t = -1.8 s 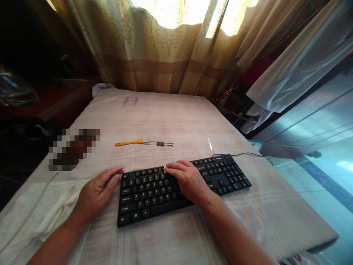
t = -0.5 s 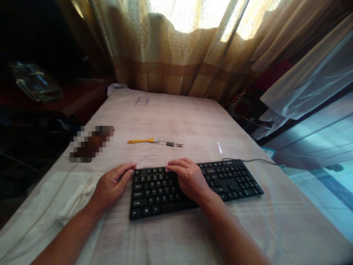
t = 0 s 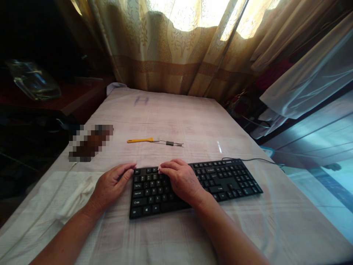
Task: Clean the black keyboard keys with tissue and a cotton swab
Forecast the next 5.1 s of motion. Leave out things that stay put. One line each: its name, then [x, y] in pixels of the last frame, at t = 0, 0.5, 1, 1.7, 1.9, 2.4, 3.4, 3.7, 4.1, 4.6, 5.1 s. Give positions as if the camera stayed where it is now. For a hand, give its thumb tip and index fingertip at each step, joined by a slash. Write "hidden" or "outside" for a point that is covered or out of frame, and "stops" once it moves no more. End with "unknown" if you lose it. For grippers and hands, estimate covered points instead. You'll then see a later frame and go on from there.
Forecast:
small crumpled white tissue: [159, 170] [161, 169] [151, 171] [135, 172] [136, 173] [140, 173] [138, 182] [138, 194] [129, 179] [130, 173] [135, 176]
left hand: [132, 171]/[135, 166] [133, 171]/[135, 166] [132, 171]/[136, 167] [126, 167]/[131, 163] [126, 168]/[131, 164] [127, 169]/[131, 165] [140, 185]/[141, 178] [135, 183]/[137, 177] [121, 170]/[126, 171] [130, 175]/[131, 171] [135, 177]/[136, 177]
right hand: [167, 171]/[157, 171] [171, 168]/[159, 171] [159, 172]/[149, 173] [141, 172]/[132, 172] [143, 174]/[136, 176] [145, 173]/[138, 175] [148, 184]/[141, 184] [141, 192]/[134, 191] [156, 183]/[146, 183] [227, 161]/[224, 158] [232, 161]/[229, 159]

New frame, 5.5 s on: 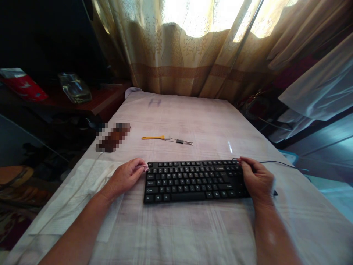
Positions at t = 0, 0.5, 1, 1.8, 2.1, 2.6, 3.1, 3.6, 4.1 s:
small crumpled white tissue: [146, 167] [148, 168] [142, 163] [154, 162] [163, 163] [180, 164] [173, 163] [176, 159] [177, 165]
left hand: [146, 167]/[145, 169] [147, 168]/[146, 170] [142, 163]/[141, 165] [154, 162]/[152, 164] [163, 162]/[160, 165] [181, 164]/[177, 166] [173, 163]/[170, 165] [175, 157]/[173, 160] [176, 164]/[174, 166]
right hand: [242, 161]/[240, 159] [255, 164]/[254, 161] [256, 171]/[255, 171] [253, 172]/[251, 170] stops

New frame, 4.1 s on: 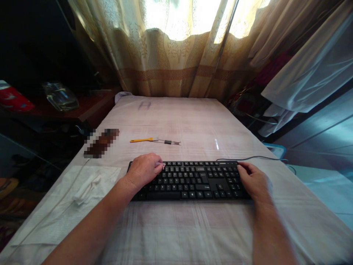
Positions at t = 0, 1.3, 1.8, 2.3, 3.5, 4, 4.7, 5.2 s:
small crumpled white tissue: [163, 166] [176, 166] [164, 167] [181, 169] [190, 168] [186, 164] [186, 162] [206, 163]
black wired keyboard: [190, 180] [188, 180] [188, 179] [183, 181] stops
left hand: [162, 165]/[160, 167] [175, 165]/[173, 167] [164, 165]/[161, 168] [182, 171]/[177, 172] [175, 179]/[177, 178] [156, 162]/[159, 162] [154, 161]/[156, 160] [153, 161]/[154, 159]
right hand: [238, 166]/[237, 165] [238, 166]/[236, 165] [238, 166]/[237, 164] [185, 175]/[181, 169] [193, 169]/[187, 167] [189, 166]/[185, 167] [189, 166]/[186, 165] [209, 166]/[205, 166]

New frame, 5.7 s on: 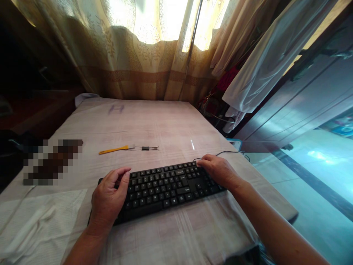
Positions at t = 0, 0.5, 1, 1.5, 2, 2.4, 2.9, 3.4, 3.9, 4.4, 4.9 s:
small crumpled white tissue: [198, 163] [195, 164] [193, 163] [198, 166] [201, 164] [206, 164] [213, 162] [213, 164] [210, 162] [213, 170] [206, 164]
right hand: [202, 165]/[197, 165] [198, 166]/[194, 166] [195, 164]/[191, 165] [200, 168]/[197, 168] [203, 164]/[200, 165] [208, 165]/[205, 165] [214, 163]/[210, 163] [214, 164]/[211, 165] [213, 164]/[212, 165] [216, 171]/[214, 173] [208, 165]/[205, 166]

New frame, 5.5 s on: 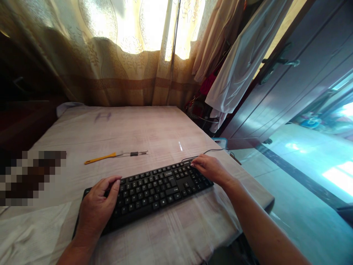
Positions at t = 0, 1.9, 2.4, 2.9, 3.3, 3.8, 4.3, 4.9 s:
small crumpled white tissue: [192, 163] [184, 170] [179, 170] [173, 170] [176, 171] [171, 165] [162, 176] [167, 170]
right hand: [193, 164]/[192, 166] [187, 170]/[183, 172] [182, 170]/[178, 172] [176, 171]/[172, 172] [180, 171]/[175, 173] [172, 165]/[169, 167] [166, 176]/[162, 179] [170, 171]/[166, 173]

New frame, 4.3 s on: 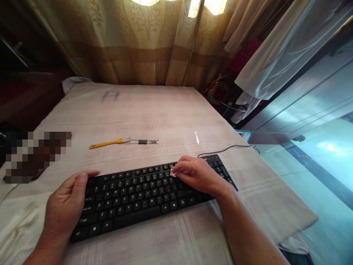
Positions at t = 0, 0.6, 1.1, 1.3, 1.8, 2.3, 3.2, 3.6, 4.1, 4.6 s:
small crumpled white tissue: [173, 172] [180, 166] [169, 174] [167, 173] [162, 177] [157, 164] [152, 173] [151, 179] [147, 177] [138, 180]
right hand: [178, 172]/[173, 176] [184, 168]/[179, 170] [173, 175]/[168, 178] [171, 173]/[167, 176] [166, 177]/[161, 179] [161, 163]/[158, 164] [155, 174]/[150, 175] [155, 180]/[150, 182] [150, 177]/[146, 179] [140, 180]/[137, 183]

